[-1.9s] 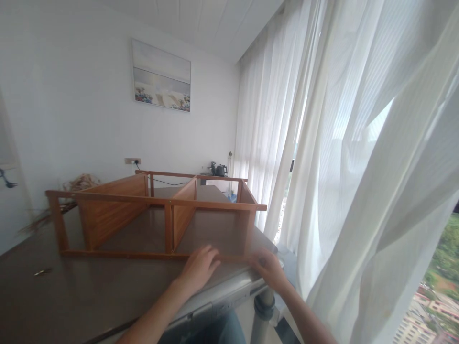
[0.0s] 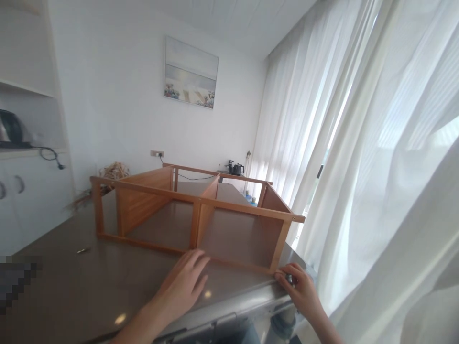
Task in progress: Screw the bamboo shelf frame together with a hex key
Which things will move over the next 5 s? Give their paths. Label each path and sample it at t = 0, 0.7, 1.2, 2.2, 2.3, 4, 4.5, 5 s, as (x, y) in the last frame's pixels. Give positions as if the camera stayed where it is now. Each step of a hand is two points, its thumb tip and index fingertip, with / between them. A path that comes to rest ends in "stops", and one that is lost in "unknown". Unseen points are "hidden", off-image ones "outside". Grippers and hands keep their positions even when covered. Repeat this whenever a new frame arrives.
small metal screw: (82, 251) (82, 251) (82, 251) (89, 249) (99, 244) hidden hidden hidden
left hand: (203, 273)/(211, 261) (187, 275)/(191, 268) (172, 273)/(174, 276) (98, 249)/(93, 247) (95, 251)/(96, 249) (260, 271)/(259, 266) (265, 271)/(260, 274) (263, 267)/(257, 273)
right hand: (278, 275)/(278, 276) (269, 265)/(278, 270) (228, 277)/(234, 276) (219, 273)/(224, 273) (219, 271)/(224, 271) (294, 312)/(287, 325) (300, 326)/(289, 327) (304, 326)/(292, 328)

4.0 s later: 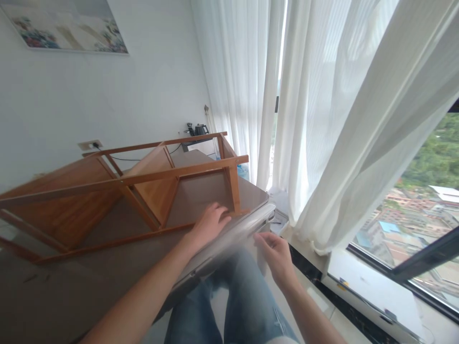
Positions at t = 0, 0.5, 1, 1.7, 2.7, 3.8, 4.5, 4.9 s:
bamboo shelf frame: (147, 186) (147, 186) (150, 183) (139, 161) (140, 152) stops
small metal hex key: hidden hidden hidden (269, 247) (258, 189) hidden hidden hidden
small metal screw: hidden hidden hidden (255, 240) (234, 180) (226, 173) stops
left hand: (229, 216)/(229, 212) (233, 214)/(231, 218) (229, 213)/(227, 219) (224, 185)/(218, 173) (224, 178)/(225, 163) stops
right hand: (255, 234)/(254, 244) (262, 241)/(258, 243) (265, 239)/(260, 243) (256, 241)/(253, 244) (234, 184)/(236, 184) (230, 176)/(223, 173) (229, 176)/(225, 175) (229, 178)/(227, 175)

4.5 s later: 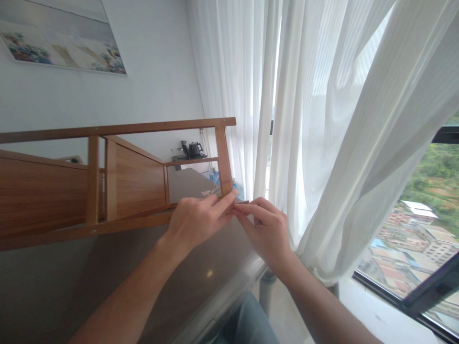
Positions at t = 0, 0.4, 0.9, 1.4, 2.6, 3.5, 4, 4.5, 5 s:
bamboo shelf frame: (129, 180) (129, 179) (126, 181) (120, 183) (116, 187) (118, 186) (113, 186) stops
small metal hex key: hidden hidden (266, 235) (254, 235) (247, 217) (241, 216) (230, 215) stops
right hand: (239, 211)/(234, 209) (240, 213)/(237, 208) (285, 222)/(274, 226) (264, 229)/(259, 225) (261, 231)/(255, 224) (254, 223)/(243, 223) (244, 223)/(235, 229) (242, 225)/(235, 223) (238, 229)/(235, 222)

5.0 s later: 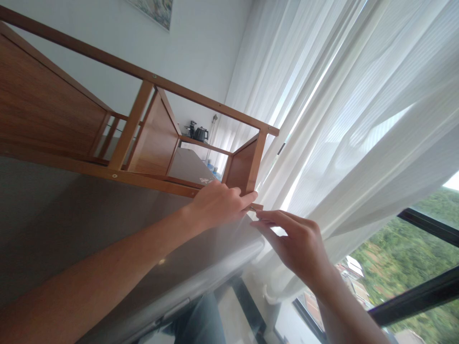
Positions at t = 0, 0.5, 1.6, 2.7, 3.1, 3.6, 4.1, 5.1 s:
left hand: (247, 207)/(248, 195) (246, 209)/(250, 196) (243, 210)/(245, 204) stops
right hand: (257, 225)/(256, 218) (256, 216)/(255, 217) (263, 222)/(258, 207) (264, 221)/(256, 213) (267, 234)/(255, 220) (264, 230)/(254, 218) (261, 220)/(255, 213) (269, 222)/(261, 215)

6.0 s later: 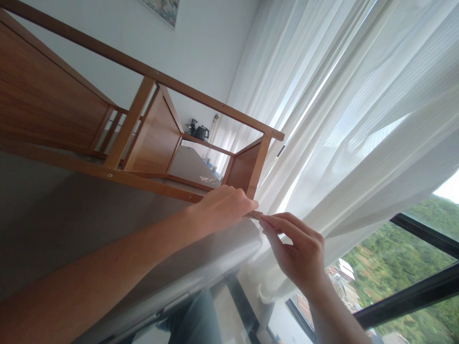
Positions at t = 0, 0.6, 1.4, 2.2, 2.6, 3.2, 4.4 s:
right hand: (268, 227)/(259, 220) (267, 230)/(259, 223) (262, 235)/(256, 224) (260, 217)/(261, 212) (264, 228)/(259, 222) (262, 235)/(253, 221) (263, 223)/(266, 215)

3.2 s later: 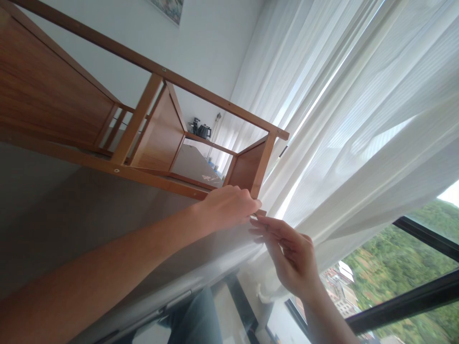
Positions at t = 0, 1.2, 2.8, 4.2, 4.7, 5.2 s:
bamboo shelf frame: (160, 134) (160, 134) (166, 184) hidden hidden (191, 201)
small metal hex key: (254, 218) (262, 220) (227, 277) (228, 276) stops
left hand: (245, 212)/(245, 211) (245, 215)/(246, 210) (207, 287)/(217, 266) unknown
right hand: (266, 234)/(257, 220) (266, 223)/(270, 214) (230, 290)/(229, 280) (229, 298)/(237, 284) (232, 303)/(242, 280) (230, 298)/(242, 278)

